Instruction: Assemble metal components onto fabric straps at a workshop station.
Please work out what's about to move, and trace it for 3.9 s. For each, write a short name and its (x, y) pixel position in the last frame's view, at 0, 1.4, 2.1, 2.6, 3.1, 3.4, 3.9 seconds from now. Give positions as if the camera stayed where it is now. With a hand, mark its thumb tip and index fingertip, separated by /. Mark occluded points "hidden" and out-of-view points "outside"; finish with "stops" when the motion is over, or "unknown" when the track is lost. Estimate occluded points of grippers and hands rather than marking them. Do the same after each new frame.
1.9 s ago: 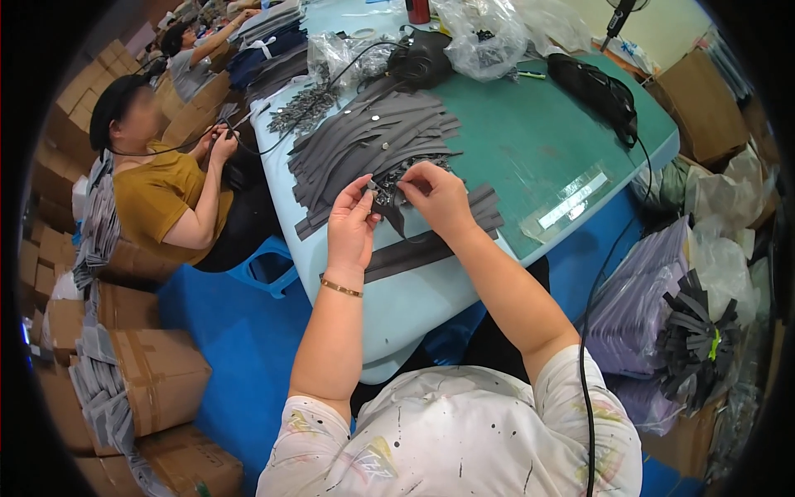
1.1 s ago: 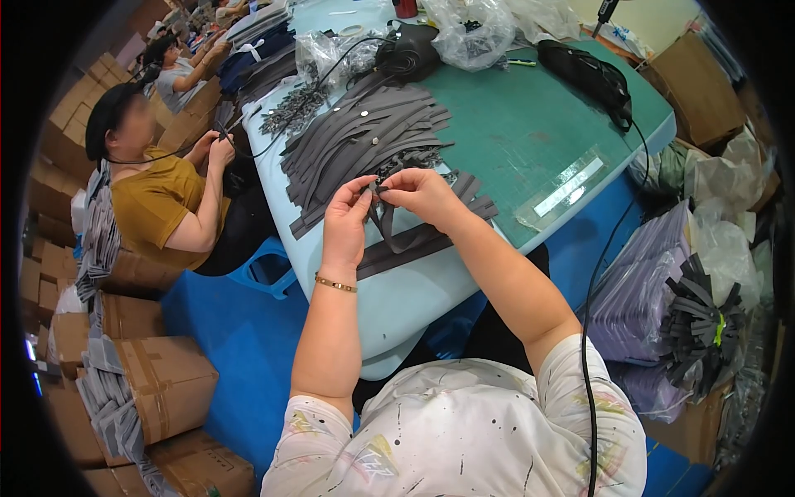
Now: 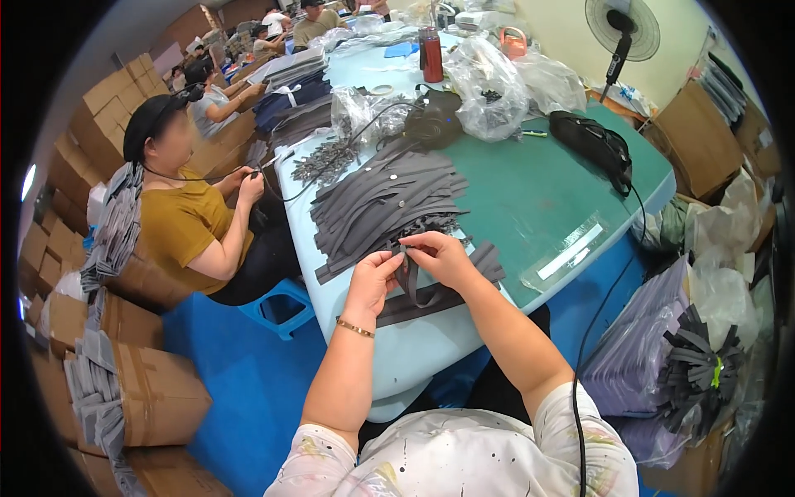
left hand: (398, 254)/(398, 254) (400, 259)/(401, 254) (401, 257)/(403, 252) (407, 256)/(409, 260) stops

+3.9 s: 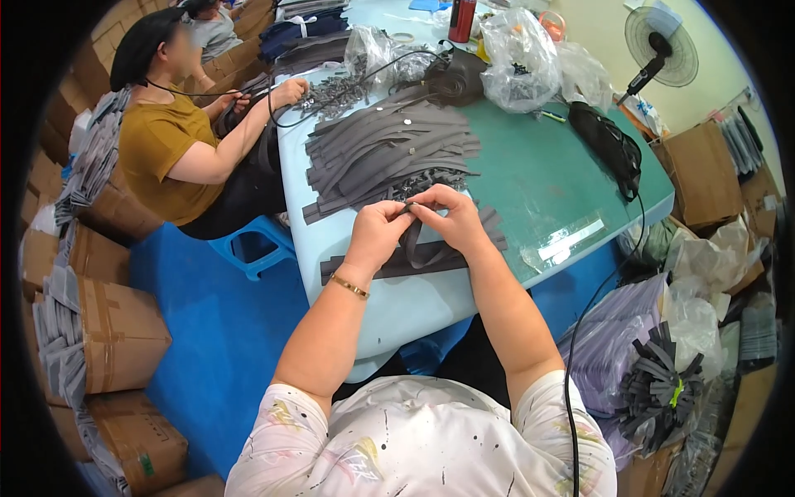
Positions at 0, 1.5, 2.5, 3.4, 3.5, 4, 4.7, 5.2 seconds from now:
gray fabric zipper strap: (415, 263) (402, 259) (406, 260) (395, 260) (396, 260) (404, 264) (403, 271) (405, 272)
small metal zipper slider: (409, 206) (408, 202) (428, 186) (411, 187) (410, 187) (400, 188) (407, 204) (409, 203)
left hand: (411, 214)/(413, 213) (411, 210)/(419, 213) (413, 215)/(416, 219) (401, 207)/(401, 208) (402, 203)/(402, 204) (397, 199)/(396, 181) (404, 210)/(409, 195) (405, 208)/(410, 194)
right hand: (417, 211)/(414, 203) (416, 207)/(418, 199) (430, 186)/(430, 180) (422, 193)/(424, 177) (421, 197)/(427, 186) (415, 200)/(418, 191) (413, 210)/(428, 200) (415, 212)/(425, 203)

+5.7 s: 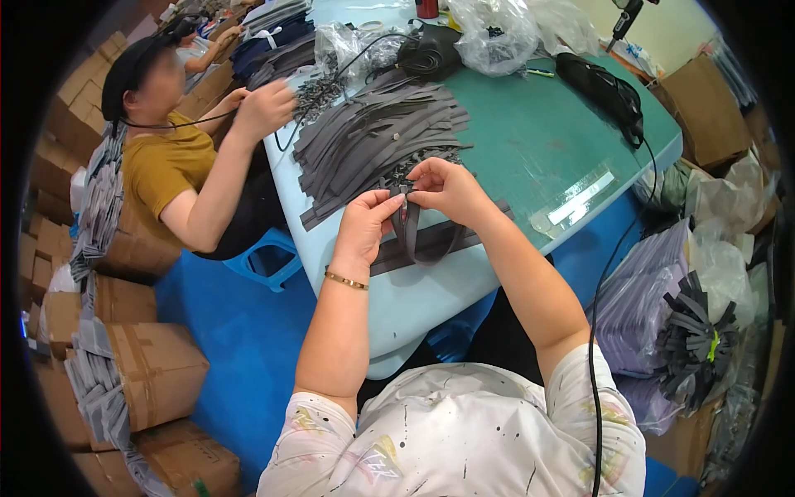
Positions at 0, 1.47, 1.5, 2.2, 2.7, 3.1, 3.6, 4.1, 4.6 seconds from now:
left hand: (398, 196)/(397, 194) (411, 207)/(413, 209) (411, 207)/(413, 210) (418, 207)/(422, 210) (416, 202)/(424, 207) (416, 201)/(426, 204) (411, 203)/(420, 206) stops

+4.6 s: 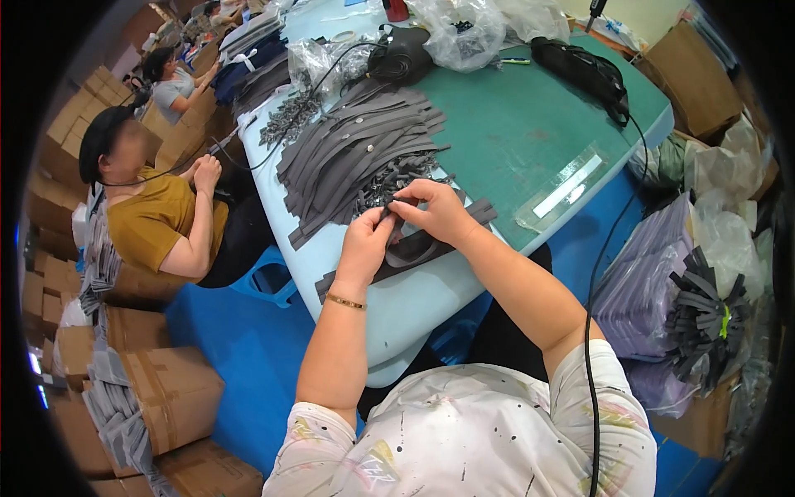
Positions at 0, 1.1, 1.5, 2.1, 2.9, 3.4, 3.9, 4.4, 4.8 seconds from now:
gray fabric zipper strap: (396, 261) (406, 188) (365, 126) hidden hidden hidden hidden hidden hidden
gray fabric zipper strap: (409, 263) (409, 263) (409, 263) (384, 269) (404, 253) (403, 307) (400, 330) (382, 288) (374, 288)
left hand: (393, 214)/(400, 218) (405, 206)/(407, 205) (334, 153)/(319, 137) (333, 290)/(321, 285) (322, 226)/(319, 226) (378, 257)/(379, 249) (381, 269)/(378, 263) (348, 193)/(353, 192) (373, 200)/(376, 196)
right hand: (394, 208)/(399, 200) (432, 113)/(440, 126) (417, 91)/(413, 98) (386, 255)/(390, 248) (404, 246)/(412, 244) (390, 252)/(381, 241) (393, 252)/(389, 240) (390, 197)/(389, 195) (399, 176)/(389, 166)

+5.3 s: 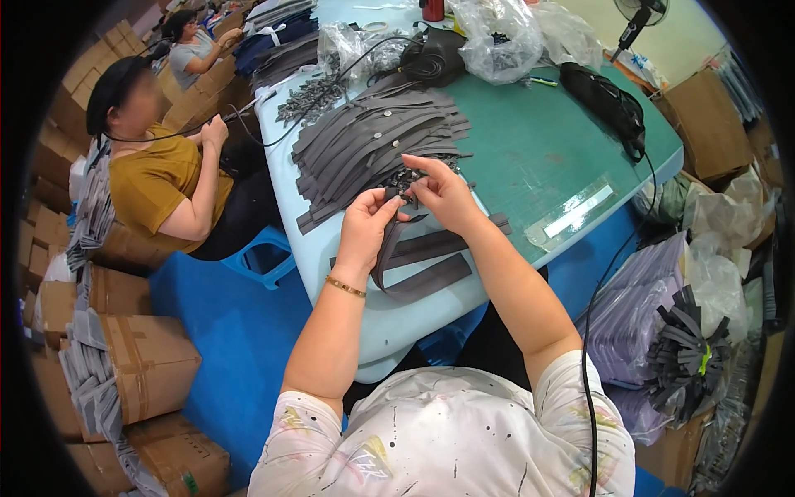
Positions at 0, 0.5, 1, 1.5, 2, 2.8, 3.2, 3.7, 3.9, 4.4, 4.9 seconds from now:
gray fabric zipper strap: (383, 288) (380, 289) (381, 288) (382, 288) (381, 292) (380, 291) (381, 286) (385, 284) (389, 291) (404, 297) (412, 298)
small metal zipper slider: (409, 184) (396, 189) (393, 190) (399, 191) (400, 193) (399, 193) (379, 188) (381, 183) (386, 189) (394, 196) (395, 190)
left hand: (396, 199)/(398, 194) (392, 197)/(397, 195) (388, 196)/(391, 194) (394, 198)/(397, 194) (398, 202)/(401, 198) (397, 204)/(401, 197) (385, 193)/(382, 189) (375, 190)/(375, 174) (378, 193)/(384, 180) (388, 202)/(393, 190) (386, 199)/(388, 195)
right hand: (414, 187)/(405, 157) (406, 190)/(397, 177) (405, 197)/(401, 187) (409, 196)/(406, 183) (410, 199)/(408, 185) (410, 196)/(405, 187) (409, 186)/(420, 178) (400, 189)/(398, 184) (398, 195)/(400, 185) (398, 200)/(406, 188) (403, 197)/(396, 179)

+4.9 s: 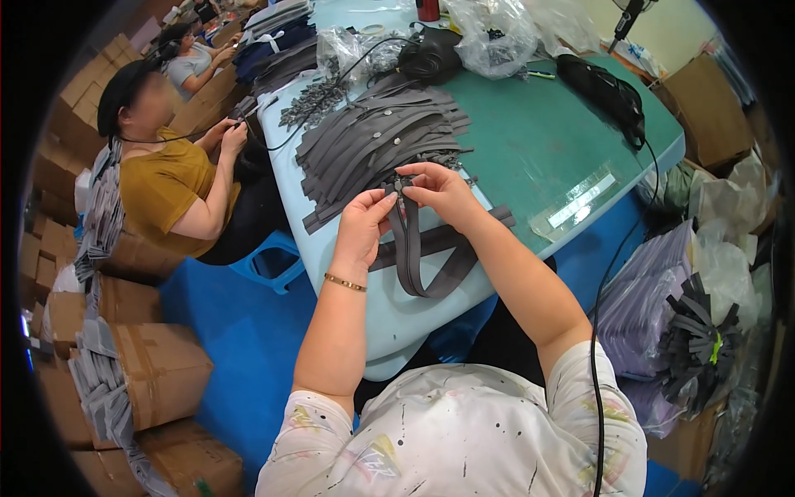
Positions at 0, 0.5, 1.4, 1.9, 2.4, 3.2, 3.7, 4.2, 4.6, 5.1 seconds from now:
gray fabric zipper strap: (420, 292) (419, 291) (421, 289) (423, 290) (420, 286) (415, 159) hidden hidden hidden hidden
gray fabric zipper strap: (429, 241) (429, 241) (429, 241) (429, 241) (429, 241) (429, 241) (399, 248) (401, 247) (406, 284) (409, 326)
left hand: (391, 195)/(393, 191) (392, 196)/(394, 193) (403, 199)/(403, 209) (402, 203)/(406, 206) (405, 199)/(407, 208) (404, 181)/(404, 198) (350, 238)/(339, 234) (341, 239)/(341, 234) (364, 240)/(371, 234) (402, 276)/(404, 269)
right hand: (407, 192)/(400, 174) (406, 194)/(398, 182) (407, 194)/(398, 179) (408, 196)/(399, 185) (408, 192)/(407, 182) (454, 88)/(453, 92) (404, 228)/(407, 219) (407, 243)/(419, 238) (410, 279)/(420, 272) (416, 271)/(415, 265)

